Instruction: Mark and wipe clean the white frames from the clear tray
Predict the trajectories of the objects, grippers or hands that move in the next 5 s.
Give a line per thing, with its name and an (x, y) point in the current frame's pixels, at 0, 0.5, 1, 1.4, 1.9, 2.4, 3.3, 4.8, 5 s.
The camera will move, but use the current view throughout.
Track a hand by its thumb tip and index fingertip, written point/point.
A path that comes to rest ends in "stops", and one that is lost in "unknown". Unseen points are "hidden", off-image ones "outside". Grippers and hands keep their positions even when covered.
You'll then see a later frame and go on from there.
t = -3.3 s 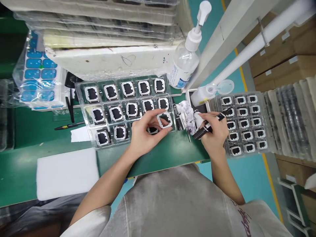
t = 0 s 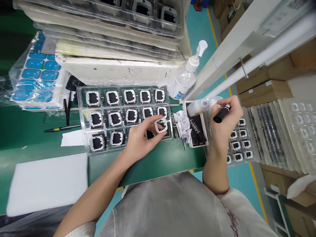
black marker pen: (222, 113) (221, 109) (216, 108) (215, 110) (228, 119) (204, 134) (186, 134) (196, 130) (194, 127)
white wiping cloth: (214, 104) (210, 103) (208, 103) (207, 104) (217, 111) (189, 134) (169, 129) (182, 127) (182, 128)
left hand: (164, 132)/(163, 118) (162, 130)/(162, 118) (162, 130)/(161, 117) (163, 130)/(161, 117) (162, 130)/(161, 117) (166, 134)/(161, 117) (164, 134)/(166, 123) (169, 139)/(163, 120) (169, 139)/(163, 120)
right hand: (215, 104)/(218, 107) (212, 104)/(215, 105) (210, 105)/(213, 106) (211, 105)/(213, 107) (220, 109)/(222, 110) (183, 126)/(191, 130) (165, 125)/(174, 131) (177, 120)/(185, 126) (175, 121)/(185, 126)

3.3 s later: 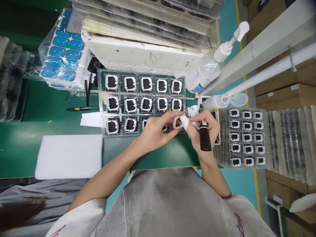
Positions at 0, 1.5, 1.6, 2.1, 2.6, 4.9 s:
black marker pen: (203, 130) (215, 127) (214, 123) (213, 122) hidden (207, 131)
white wiping cloth: (185, 122) (200, 122) (200, 123) (202, 125) hidden (194, 128)
left hand: (179, 127)/(183, 116) (184, 132)/(180, 112) (185, 133)/(181, 112) (185, 134)/(183, 113) stops
right hand: (182, 118)/(189, 125) (197, 114)/(201, 121) (196, 114)/(201, 121) (198, 116)/(199, 121) unknown

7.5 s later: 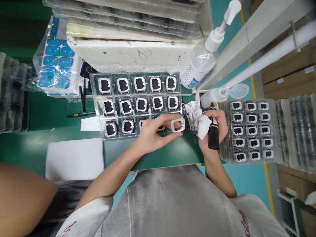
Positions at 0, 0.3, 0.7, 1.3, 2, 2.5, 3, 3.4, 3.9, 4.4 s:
black marker pen: hidden (217, 132) (211, 132) (217, 131) (219, 133) (241, 147) (207, 149) (198, 147) stops
white wiping cloth: hidden (206, 126) (202, 126) (208, 125) (209, 125) (205, 117) stops
left hand: (183, 137)/(181, 117) (182, 135)/(183, 114) (183, 141)/(188, 122) (183, 137)/(183, 118) (184, 140)/(184, 118) (185, 141)/(183, 118) (183, 136)/(181, 114) stops

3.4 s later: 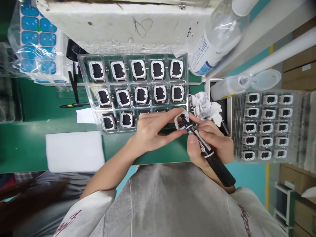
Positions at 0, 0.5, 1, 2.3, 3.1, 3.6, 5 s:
black marker pen: (207, 151) (206, 151) (206, 151) (211, 146) (204, 148) (204, 146) (211, 141)
white square frame: hidden hidden hidden hidden (162, 118) (163, 118) (183, 135)
left hand: (188, 133)/(190, 112) (187, 131)/(190, 110) (186, 130)/(189, 111) (181, 122)/(179, 108) (160, 122)/(159, 111) (161, 122)/(160, 111) (178, 140)/(185, 126)
right hand: (187, 137)/(193, 143) (184, 133)/(193, 142) (187, 135)/(195, 142) (194, 132)/(206, 131) (189, 132)/(196, 135) (188, 132)/(196, 131) (188, 131)/(198, 120)

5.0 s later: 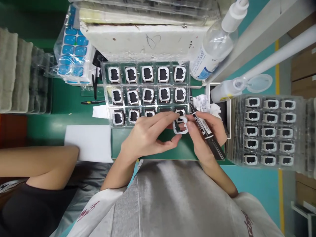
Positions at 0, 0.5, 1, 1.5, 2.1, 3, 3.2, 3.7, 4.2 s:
black marker pen: (206, 133) (208, 131) (204, 130) (199, 129) (197, 131) (191, 137) stops
white square frame: (180, 125) (181, 126) (166, 117) stops
white square frame: (150, 115) (150, 115) (150, 115) (150, 115) (149, 116) (158, 127) (161, 130) stops
left hand: (177, 132)/(183, 118) (182, 139)/(186, 114) (167, 124)/(167, 109) (149, 117)/(145, 110) (149, 117)/(145, 111) (163, 132)/(153, 124) (165, 133)/(157, 126) stops
right hand: (186, 124)/(195, 114) (187, 124)/(199, 114) (188, 123)/(195, 110) (185, 123)/(190, 110) (183, 124)/(189, 111) (172, 134)/(178, 118) (171, 133)/(176, 120) (170, 134)/(175, 121) (170, 133)/(173, 121)

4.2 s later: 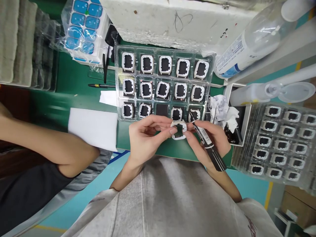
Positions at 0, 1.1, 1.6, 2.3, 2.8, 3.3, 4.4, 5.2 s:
black marker pen: (208, 144) (206, 143) (205, 148) (205, 149) (208, 151) (207, 150) stops
white square frame: (178, 130) (176, 127) (161, 114) stops
white square frame: (145, 110) (145, 110) (145, 110) (143, 112) (176, 138) (176, 138) (177, 135) (178, 137)
left hand: (183, 132)/(172, 122) (174, 121)/(168, 118) (157, 111)/(158, 107) (148, 112)/(142, 115) (189, 139)/(177, 127) (189, 139)/(178, 128) (191, 136)/(179, 127) (190, 140)/(182, 130)
right hand: (184, 134)/(194, 123) (186, 133)/(193, 123) (188, 134)/(193, 124) (188, 134)/(194, 125) (185, 139)/(194, 130) (186, 139)/(192, 131) (184, 136)/(190, 127) (186, 136)/(191, 129)

